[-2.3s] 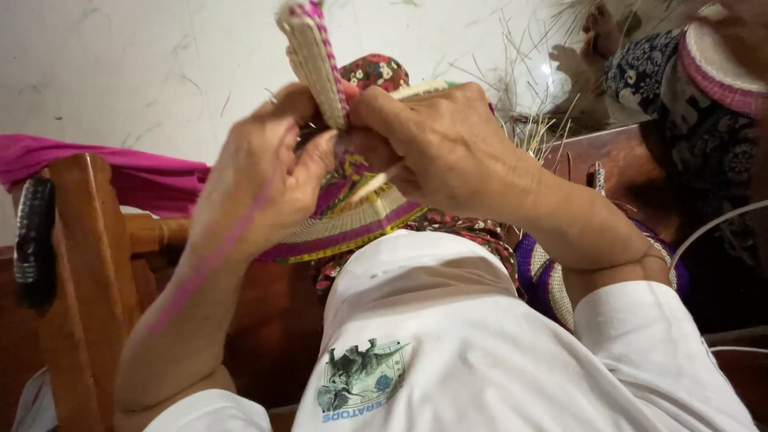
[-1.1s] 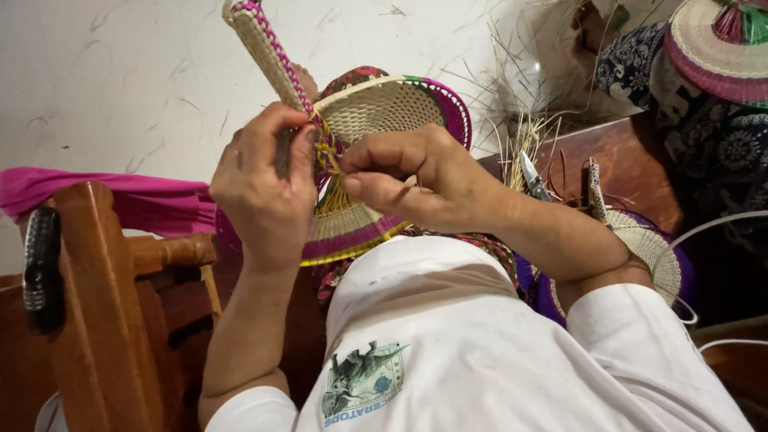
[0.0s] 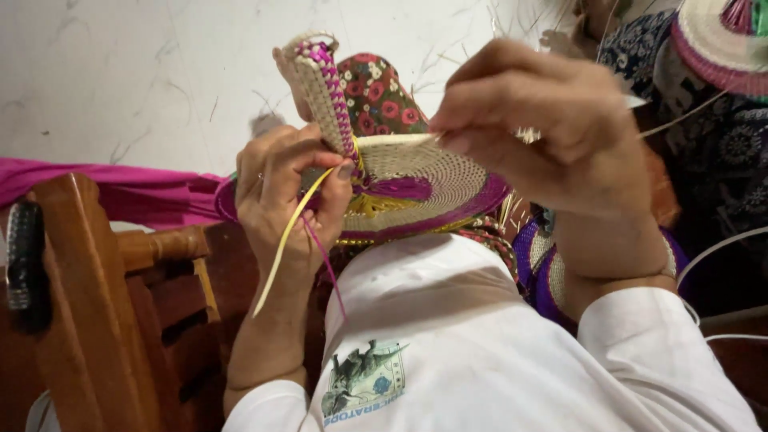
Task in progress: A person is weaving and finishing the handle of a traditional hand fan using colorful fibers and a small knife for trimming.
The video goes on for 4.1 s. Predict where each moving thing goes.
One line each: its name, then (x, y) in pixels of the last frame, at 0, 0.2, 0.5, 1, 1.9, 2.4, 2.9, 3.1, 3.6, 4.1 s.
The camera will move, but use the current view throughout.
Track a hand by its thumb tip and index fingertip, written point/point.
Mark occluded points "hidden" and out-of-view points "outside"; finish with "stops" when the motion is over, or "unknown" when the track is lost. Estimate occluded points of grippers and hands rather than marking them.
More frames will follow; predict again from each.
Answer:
woven hand fan with magenta rim: (364, 186) (363, 184) (365, 184) (362, 176) (361, 168) (366, 154) (374, 151) (377, 153) (372, 158) (367, 155)
pointed wooden weaving stick: (534, 122) hidden hidden hidden hidden hidden hidden hidden (361, 118) hidden
left hand: (340, 159)/(333, 155) (337, 161)/(327, 153) (340, 163)/(329, 151) (344, 149)/(332, 150) (348, 143)/(336, 146) (351, 130)/(341, 132) (344, 127)/(321, 128) (341, 127)/(321, 132) (341, 128)/(321, 132) (339, 134)/(330, 131)
right hand: (446, 136)/(433, 128) (414, 142)/(392, 120) (395, 131)/(390, 120) (393, 113)/(384, 108) (382, 114)/(360, 116) (374, 110)/(353, 110) unknown

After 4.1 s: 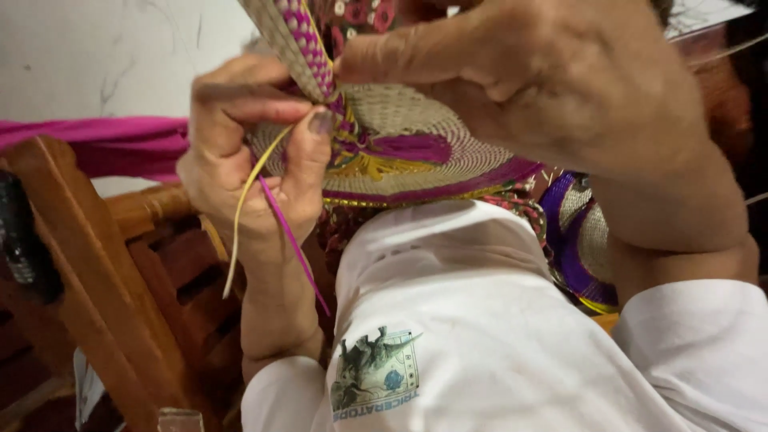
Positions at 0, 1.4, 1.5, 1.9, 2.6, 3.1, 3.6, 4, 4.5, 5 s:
woven hand fan with magenta rim: (358, 138) (356, 139) (356, 138) (351, 136) (329, 147) (318, 132) (312, 134) (321, 128) (336, 123) (339, 119)
pointed wooden weaving stick: hidden outside outside outside hidden hidden (343, 39) hidden hidden hidden
left hand: (314, 112)/(301, 105) (316, 81)/(299, 80) (314, 80)/(299, 79) (315, 93)/(297, 84) (271, 112)/(241, 31) (258, 37)/(226, 85) (257, 30)/(250, 41) (277, 28)/(264, 50) (282, 11)/(276, 28) (288, 15)/(272, 45)
right hand: (384, 63)/(346, 49) (366, 46)/(337, 57) (366, 47)/(337, 56) (359, 57)/(339, 46) (345, 73)/(323, 59) (326, 49)/(309, 60) (333, 47)/(298, 58) (325, 64)/(307, 51) (355, 44)/(331, 33) (345, 49)/(334, 38)

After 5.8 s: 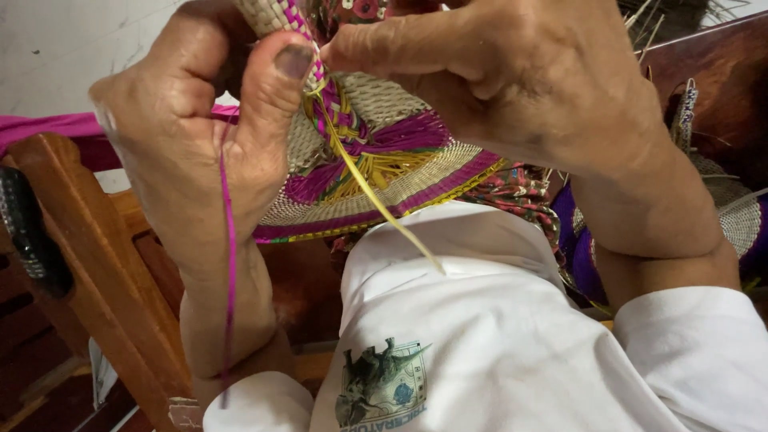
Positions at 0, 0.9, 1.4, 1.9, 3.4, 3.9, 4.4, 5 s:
woven hand fan with magenta rim: (354, 142) (351, 139) (351, 138) (344, 138) (357, 144) (359, 164) (348, 185) (351, 179)
pointed wooden weaving stick: hidden hidden (328, 70) hidden (342, 61) (386, 64) (397, 70) hidden
left hand: (297, 34)/(278, 54) (293, 57)/(283, 65) (300, 70)/(285, 63) (293, 41)/(292, 50) outside (323, 78)/(327, 102) (274, 200)/(296, 188) (337, 135)/(312, 135)
right hand: (378, 49)/(343, 44) (359, 59)/(334, 46) (346, 66)/(330, 72) (368, 67)/(331, 43) (362, 66)/(344, 39) (359, 73)/(362, 51) (345, 81)/(360, 69) (351, 169)/(334, 115)

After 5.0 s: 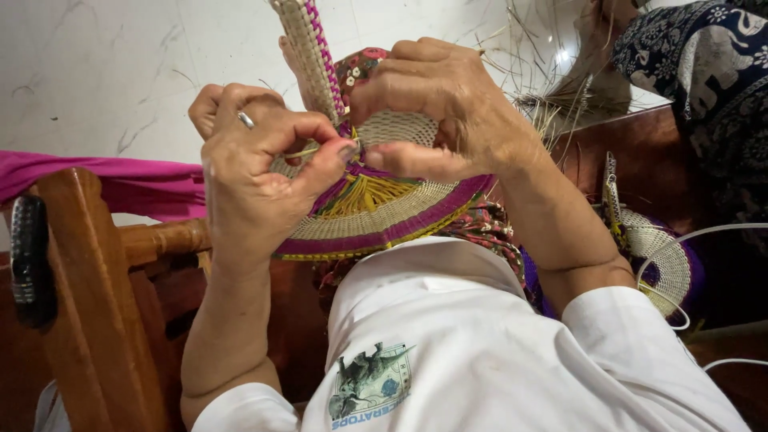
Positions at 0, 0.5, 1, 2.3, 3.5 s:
left hand: (352, 139)/(334, 140) (356, 141)/(341, 132) (350, 135)/(336, 127) (305, 129)/(296, 136) (316, 126)/(305, 134)
right hand: (363, 153)/(352, 124) (356, 142)/(345, 128) (351, 134)/(345, 122) (356, 124)/(357, 102) (365, 130)/(363, 102)

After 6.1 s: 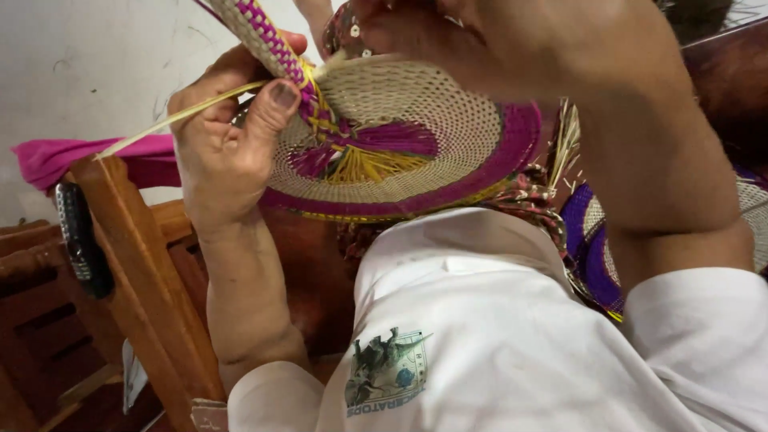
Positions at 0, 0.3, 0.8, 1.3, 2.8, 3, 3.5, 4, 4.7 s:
woven hand fan with magenta rim: (354, 134) (353, 125) (362, 121) (363, 125) (359, 114) (360, 117) (363, 115) (357, 115) (358, 139)
pointed wooden weaving stick: (332, 61) (325, 50) (337, 49) hidden hidden (412, 18) (384, 21) (352, 24) hidden
left hand: (295, 81)/(304, 54) (296, 63)/(303, 41) (307, 55)/(311, 33) (313, 60)/(318, 36) (310, 60)/(317, 36) (311, 63)/(318, 44) (316, 58)/(322, 41) (299, 61)/(311, 47) (321, 75)/(343, 50)
right hand: (372, 35)/(357, 41) (348, 36)/(333, 43) (346, 36)/(325, 46) (354, 48)/(328, 49) (362, 31)/(334, 39) (360, 36)/(334, 49) (365, 37)/(312, 29) (381, 15)/(345, 22) (384, 63)/(339, 52)

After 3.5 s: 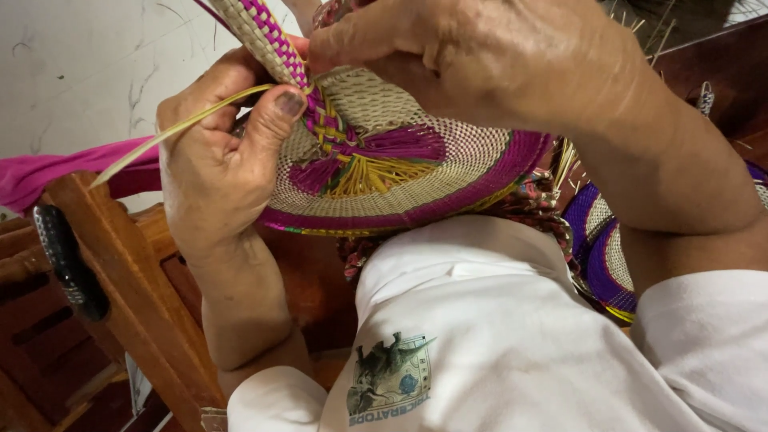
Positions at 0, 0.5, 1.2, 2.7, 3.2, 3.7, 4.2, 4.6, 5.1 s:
woven hand fan with magenta rim: (354, 144) (348, 148) (350, 179) (375, 179) (372, 181) (375, 186) (378, 177) (390, 173) (394, 180)
pointed wooden weaving stick: (373, 41) (338, 48) hidden (697, 20) (691, 19) (735, 51) hidden hidden hidden
left hand: (297, 89)/(303, 59) (278, 94)/(291, 74) (304, 115)/(329, 81) (336, 116)/(344, 72) (334, 113)/(337, 81) (345, 116)/(350, 79) (335, 131)/(349, 109) (351, 123)/(365, 93) (349, 135)/(358, 118)
right hand: (353, 58)/(291, 50) (371, 38)/(329, 44) (376, 97)/(324, 89) (418, 69)/(363, 88) (411, 68)/(347, 87) (378, 87)/(390, 91) (407, 80)/(370, 86) (428, 73)/(393, 87) (405, 86)/(370, 89)

